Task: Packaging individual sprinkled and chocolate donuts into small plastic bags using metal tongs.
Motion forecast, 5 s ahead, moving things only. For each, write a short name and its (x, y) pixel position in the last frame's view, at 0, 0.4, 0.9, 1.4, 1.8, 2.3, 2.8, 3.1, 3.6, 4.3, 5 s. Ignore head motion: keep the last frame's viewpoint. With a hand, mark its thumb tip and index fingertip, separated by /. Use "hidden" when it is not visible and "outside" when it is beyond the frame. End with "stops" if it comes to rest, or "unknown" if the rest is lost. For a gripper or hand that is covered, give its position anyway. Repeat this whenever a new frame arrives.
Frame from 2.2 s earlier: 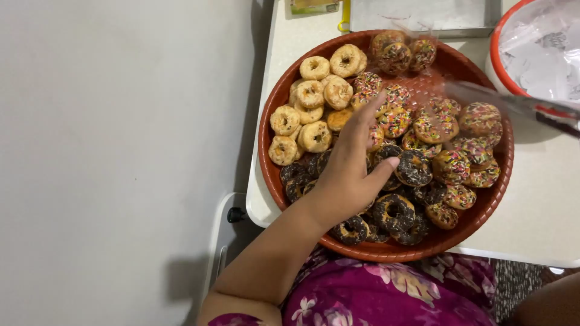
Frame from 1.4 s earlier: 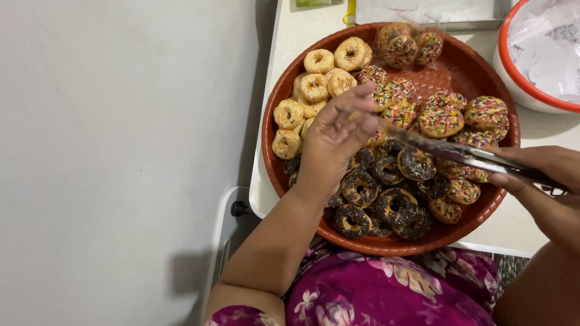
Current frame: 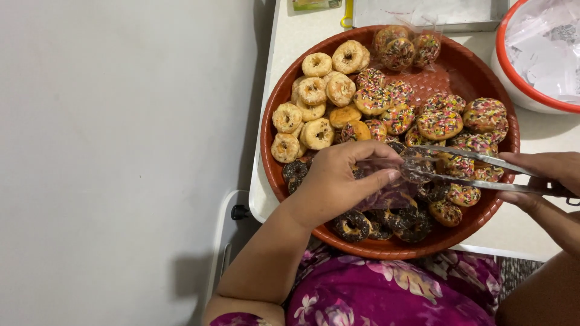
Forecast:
metal tongs: (485, 170) (484, 174) (488, 173) (504, 153) (492, 151) (517, 140) (518, 135) (440, 141) (418, 130) (471, 133) (470, 134)
small clear plastic bag: (385, 181) (386, 182) (385, 177) (397, 149) (377, 133) (365, 106) (352, 106) (347, 104) (338, 112) (362, 124) (358, 125)
rainbow sprinkled donut: (375, 129) (375, 129) (375, 129) (375, 129) (375, 129) (375, 129) (375, 129) (375, 129) (372, 127) (407, 109) (412, 109)
left hand: (395, 175)/(400, 163) (395, 174)/(400, 161) (397, 169)/(396, 159) (392, 166)/(394, 144) (370, 139)/(360, 128) (347, 130)/(347, 114) (327, 124)/(325, 112) (320, 124)/(320, 113) (313, 125)/(312, 112) (346, 135)/(348, 119) (350, 135)/(350, 120)
right hand: (508, 195)/(507, 155) (505, 195)/(500, 159) (507, 195)/(506, 161) (520, 178)/(531, 145) (507, 171)/(517, 143) (528, 168)/(543, 130) (519, 158)/(540, 122) (450, 160)/(448, 118) (423, 144)/(414, 111) (473, 160)/(489, 112) (473, 161)/(490, 114)

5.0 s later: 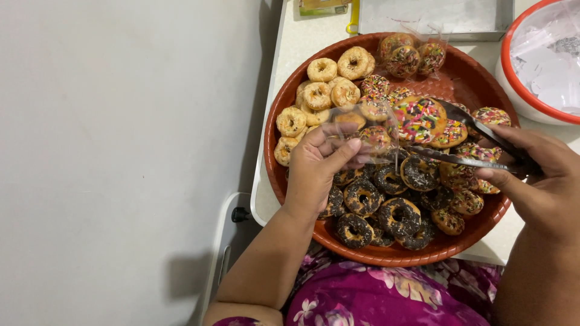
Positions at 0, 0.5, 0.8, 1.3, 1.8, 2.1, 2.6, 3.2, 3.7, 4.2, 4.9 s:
metal tongs: (476, 145) (473, 146) (471, 145) (469, 145) (471, 145) (471, 145) (467, 150) (466, 150) (466, 149) (464, 150) (461, 154)
small clear plastic bag: (365, 134) (363, 136) (368, 134) (366, 131) (366, 132) (367, 135) (367, 139) (364, 141) (365, 141) (358, 141) (367, 149)
rainbow sprinkled donut: (420, 120) (417, 121) (413, 120) (409, 121) (416, 121) (415, 121) (408, 128) (406, 129) (407, 127) (406, 128) (403, 136)
left hand: (357, 144)/(357, 129) (357, 144)/(351, 129) (360, 146)/(356, 130) (359, 141)/(362, 130) (362, 142)/(363, 132) (364, 145)/(367, 139) (364, 146)/(364, 144) (365, 147)/(366, 132) (365, 144)/(370, 140) (366, 144)/(370, 145) (373, 151)/(374, 138)
right hand: (478, 172)/(496, 126) (475, 174)/(491, 127) (473, 172)/(492, 126) (470, 173)/(490, 127) (472, 173)/(493, 125) (472, 174)/(491, 128) (470, 178)/(484, 133) (468, 180)/(483, 134) (468, 177)/(485, 132) (468, 178)/(483, 132) (467, 183)/(482, 138)

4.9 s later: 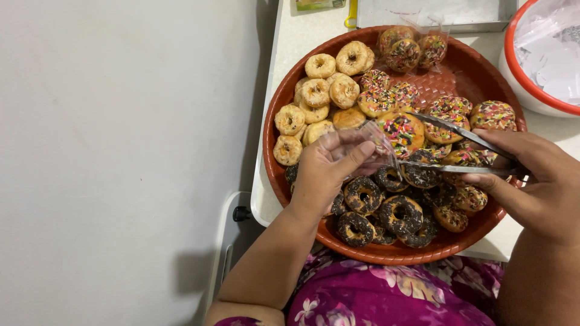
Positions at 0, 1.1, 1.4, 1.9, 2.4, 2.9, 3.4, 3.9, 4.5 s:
metal tongs: (462, 150) (447, 152) (465, 158) (465, 157) (465, 160) (504, 150) (506, 148) (471, 116) (437, 108)
small clear plastic bag: (364, 148) (353, 129) (356, 126) (371, 135) (373, 141) (371, 136) (362, 130) (354, 126) (350, 126)
rainbow sprinkled donut: (400, 134) (382, 137) (392, 146) stops
left hand: (370, 149)/(372, 136) (339, 135)/(344, 125) (342, 135)/(346, 126) (363, 142)/(366, 131) (369, 145)/(369, 137) (363, 142)/(360, 140) (356, 140)/(353, 138) (345, 136)/(342, 134) (341, 136)/(338, 135)
right hand: (469, 180)/(483, 133) (451, 175)/(458, 133) (465, 182)/(475, 139) (476, 176)/(478, 146) (475, 176)/(475, 149) (516, 170)/(522, 138) (514, 173)/(531, 132) (471, 137)/(482, 102) (436, 125)/(446, 98)

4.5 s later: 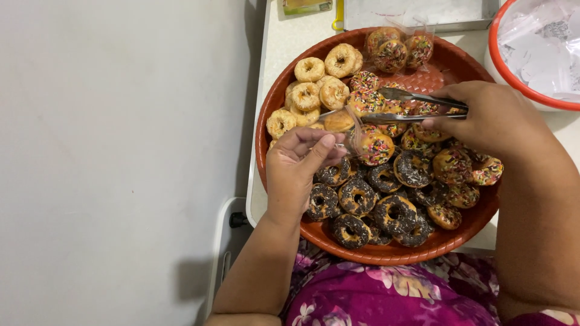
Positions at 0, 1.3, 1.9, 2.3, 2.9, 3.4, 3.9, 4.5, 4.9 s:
metal tongs: (426, 108) (449, 144) (448, 143) (447, 143) (445, 145) (445, 146) (443, 147) (441, 147) (444, 153)
small clear plastic bag: (340, 129) (345, 131) (342, 130) (336, 136) (344, 136) (339, 135) (337, 136) (350, 142) (356, 146)
rainbow sprinkled donut: (366, 103) (382, 131) (378, 131) (377, 127) (376, 133) (377, 133) (373, 137) (373, 137) (373, 144)
left hand: (332, 140)/(329, 139) (343, 140)/(339, 139) (340, 137)/(340, 135) (341, 137)/(346, 134) (345, 140)/(347, 143) (338, 139)/(346, 137) (337, 137)/(346, 137) (349, 145)/(354, 136) (353, 150)/(355, 141)
right hand: (426, 125)/(434, 98) (464, 170)/(475, 125) (461, 171)/(475, 125) (459, 169)/(473, 124) (453, 174)/(469, 128) (455, 171)/(472, 128) (453, 173)/(470, 130) (452, 175)/(468, 131) (462, 182)/(467, 133)

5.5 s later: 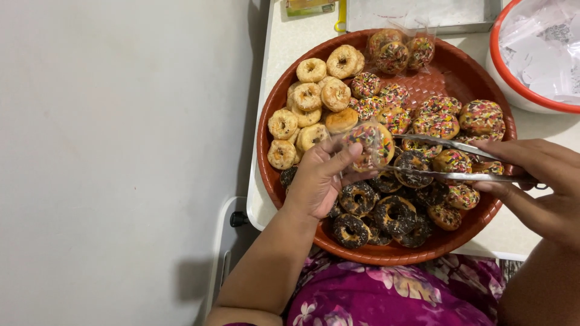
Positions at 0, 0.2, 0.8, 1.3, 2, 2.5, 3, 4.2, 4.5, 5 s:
metal tongs: (462, 161) (470, 157) (460, 164) (477, 157) (481, 158) (481, 161) (480, 161) (483, 159) stops
small clear plastic bag: (358, 149) (357, 147) (357, 141) (369, 143) (381, 160) (379, 164) (377, 167) (363, 157) stops
rainbow sprinkled donut: (370, 147) (368, 145) (359, 138) (371, 138) (383, 153) (381, 161) (377, 165) (363, 163) (358, 166) (359, 169)
left hand: (359, 150)/(364, 133) (357, 147)/(360, 136) (355, 143)/(355, 127) (360, 154)/(361, 131) (367, 167)/(362, 134) (369, 165)/(366, 139) (364, 153)/(361, 144) (358, 154)/(352, 156) (359, 154)/(355, 154) (363, 153)/(358, 154)
right hand: (482, 188)/(480, 143) (493, 187)/(492, 138) (476, 184)/(476, 152) (495, 178)/(502, 147) (500, 179)/(510, 150) (498, 182)/(506, 152) (498, 180)/(504, 151) (496, 181)/(505, 148) (497, 182)/(507, 148) (498, 184)/(510, 143)

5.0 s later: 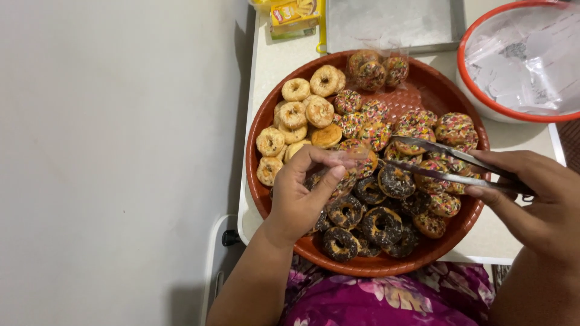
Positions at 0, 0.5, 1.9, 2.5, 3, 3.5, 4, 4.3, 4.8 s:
metal tongs: (455, 166) (453, 166) (448, 167) (452, 157) (461, 153) (454, 152) (450, 155) (450, 156) (437, 165)
small clear plastic bag: (340, 172) (345, 171) (349, 164) (350, 166) (346, 170) (346, 170) (346, 171) (338, 156) (350, 165)
rainbow sprinkled donut: (339, 182) (340, 178) (347, 166) (347, 170) (348, 174) (346, 177) (343, 181) (339, 164) (350, 172)
left hand: (341, 167)/(337, 168) (346, 170)/(345, 169) (342, 167)/(344, 165) (339, 165)/(341, 162) (341, 164)/(343, 160) (340, 165)/(339, 162) (338, 164)/(336, 162) (329, 152)/(328, 150) (338, 154)/(337, 152)
right hand: (470, 190)/(477, 152) (464, 192)/(471, 150) (459, 193)/(465, 150) (464, 187)/(475, 144) (471, 182)/(482, 143) (465, 184)/(473, 142) (464, 185)/(472, 144) (464, 186)/(472, 144) (453, 189)/(448, 159)

